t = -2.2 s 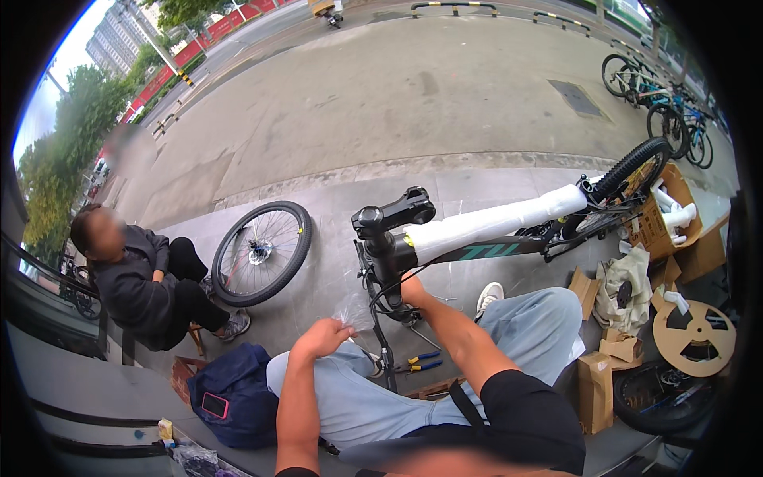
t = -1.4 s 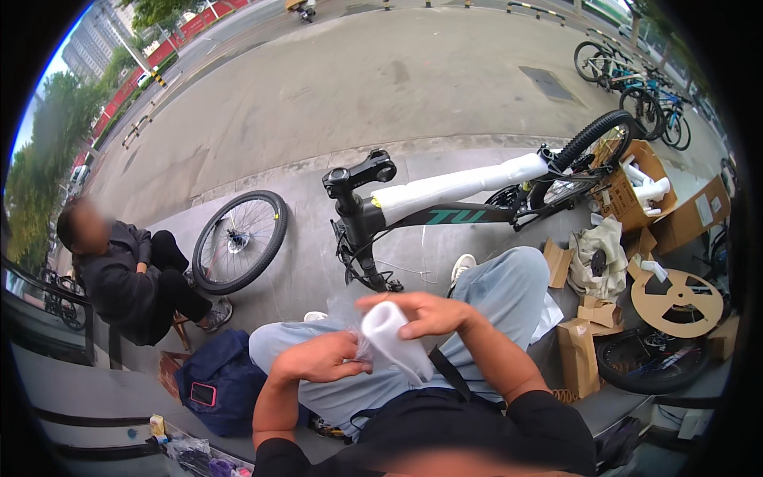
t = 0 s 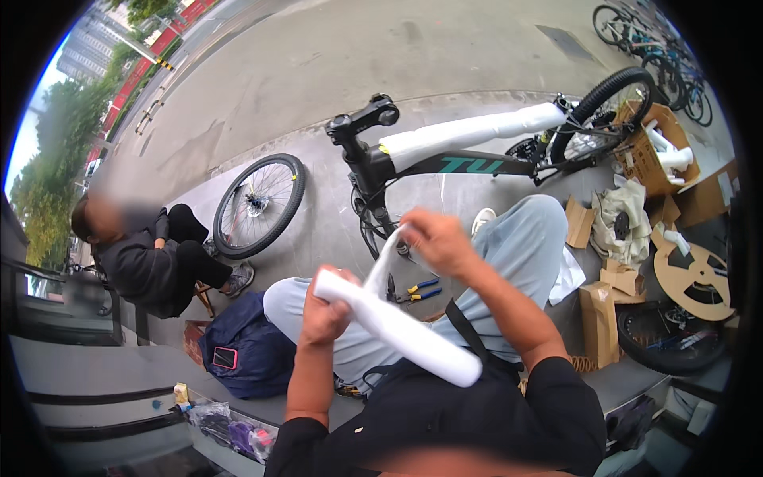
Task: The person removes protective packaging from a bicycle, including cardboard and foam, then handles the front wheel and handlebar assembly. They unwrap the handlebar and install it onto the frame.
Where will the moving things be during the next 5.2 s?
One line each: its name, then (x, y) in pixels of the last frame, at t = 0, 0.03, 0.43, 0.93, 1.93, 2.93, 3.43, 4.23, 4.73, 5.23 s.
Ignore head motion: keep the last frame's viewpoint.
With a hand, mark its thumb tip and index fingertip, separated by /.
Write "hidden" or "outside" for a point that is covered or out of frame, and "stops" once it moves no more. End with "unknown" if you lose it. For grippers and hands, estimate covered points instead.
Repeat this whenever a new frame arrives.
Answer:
short white foam sleeve: (397, 329) (400, 314) (400, 304) (377, 265) (375, 247) (381, 246) (392, 259) (605, 261) (660, 128) (613, 165)
white foam wrapping sheet: (566, 277) (566, 277) (566, 277) (566, 277) (566, 277) (566, 277) (566, 277) (566, 277) (566, 277) (563, 251)
clear plastic wrap scrap: hidden hidden hidden (382, 283) (367, 276) (354, 272) hidden hidden hidden hidden
left hand: (344, 292)/(335, 272) (335, 288)/(327, 266) (387, 301)/(382, 283) (368, 270)/(349, 263) (348, 258)/(333, 260) (375, 272)/(357, 270) (362, 283)/(350, 275) (409, 275)/(410, 268) (415, 302)/(412, 297) (414, 307)/(410, 304)
right hand: (403, 247)/(402, 240) (392, 251)/(393, 245) (421, 279)/(424, 270) (391, 299)/(386, 285) (374, 278)/(369, 269) (387, 259)/(392, 250) (379, 293)/(382, 262) (578, 275)/(575, 281) (604, 209)/(613, 207) (561, 249)/(565, 246)

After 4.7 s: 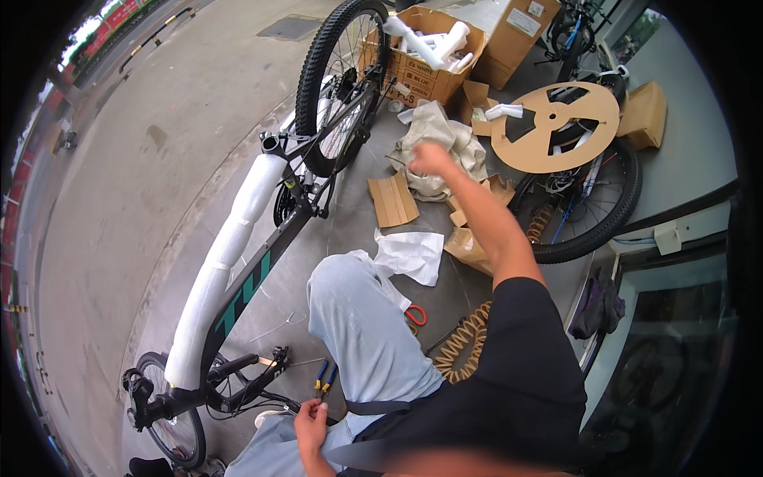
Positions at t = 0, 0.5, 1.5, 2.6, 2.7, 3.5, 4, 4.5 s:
short white foam sleeve: (411, 38) (384, 121) stops
white foam wrapping sheet: (409, 255) (398, 251) (408, 235) (304, 347) (330, 371) (333, 307) (362, 314) outside
left hand: (325, 406)/(319, 402) (328, 408)/(324, 405) (308, 397)/(307, 395) (278, 281)/(302, 253) (317, 285)/(331, 262) (326, 287)/(286, 264) (355, 313)/(315, 274) (297, 371)/(300, 354)
right hand: (407, 167)/(415, 155) (399, 234)/(401, 227) (410, 226)/(424, 224) (347, 288)/(350, 208) (364, 313)/(340, 228) (357, 337)/(342, 283) (378, 316)/(355, 296) (438, 73)/(465, 48)

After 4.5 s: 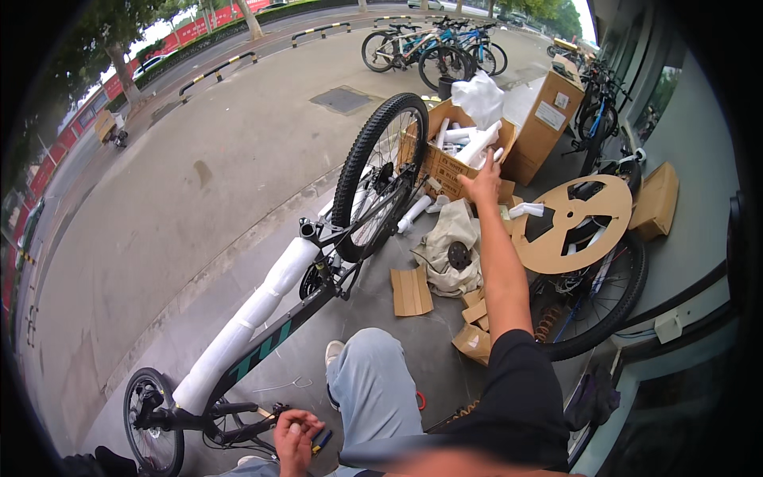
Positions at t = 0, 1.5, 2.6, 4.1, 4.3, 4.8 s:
white foam wrapping sheet: (478, 99) (507, 129) stops
long white foam sleeve: (246, 322) (246, 322) (249, 320) (261, 433) (269, 400) (315, 372)
left hand: (294, 425)/(300, 413) (254, 467)/(254, 458) (266, 461)/(264, 454) (319, 470)/(284, 439) (323, 463)/(299, 442) (313, 442)/(307, 418)
right hand: (464, 176)/(491, 152) (273, 295)/(272, 296) (284, 284)/(286, 286) (308, 428)/(301, 384) (323, 410)/(317, 390) (350, 461)/(337, 437)

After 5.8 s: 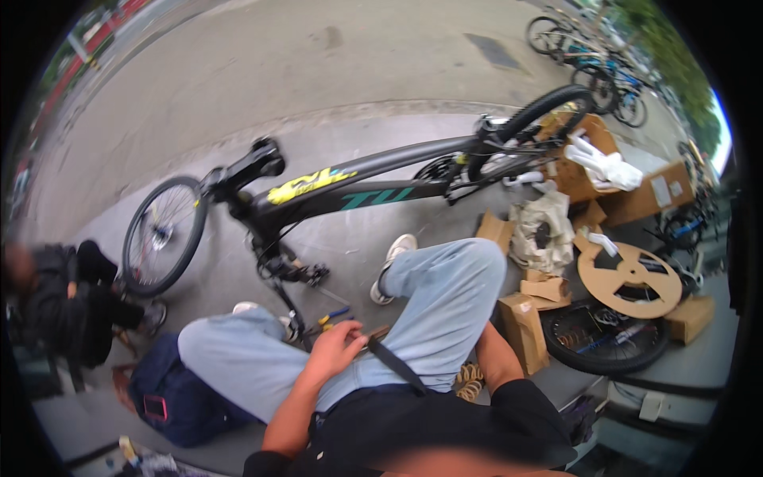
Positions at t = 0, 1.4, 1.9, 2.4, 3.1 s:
blue and yellow cutting pliers: (330, 318) (330, 318) (301, 317) (245, 321) hidden
left hand: (363, 340)/(359, 326) (232, 270)/(227, 258) (231, 280)/(226, 267) (238, 279)/(232, 266) (248, 264)/(242, 253)
right hand: (447, 279)/(450, 277) (355, 298)/(355, 292) (356, 331)/(346, 318) (350, 298)/(346, 290) (369, 289)/(368, 288)

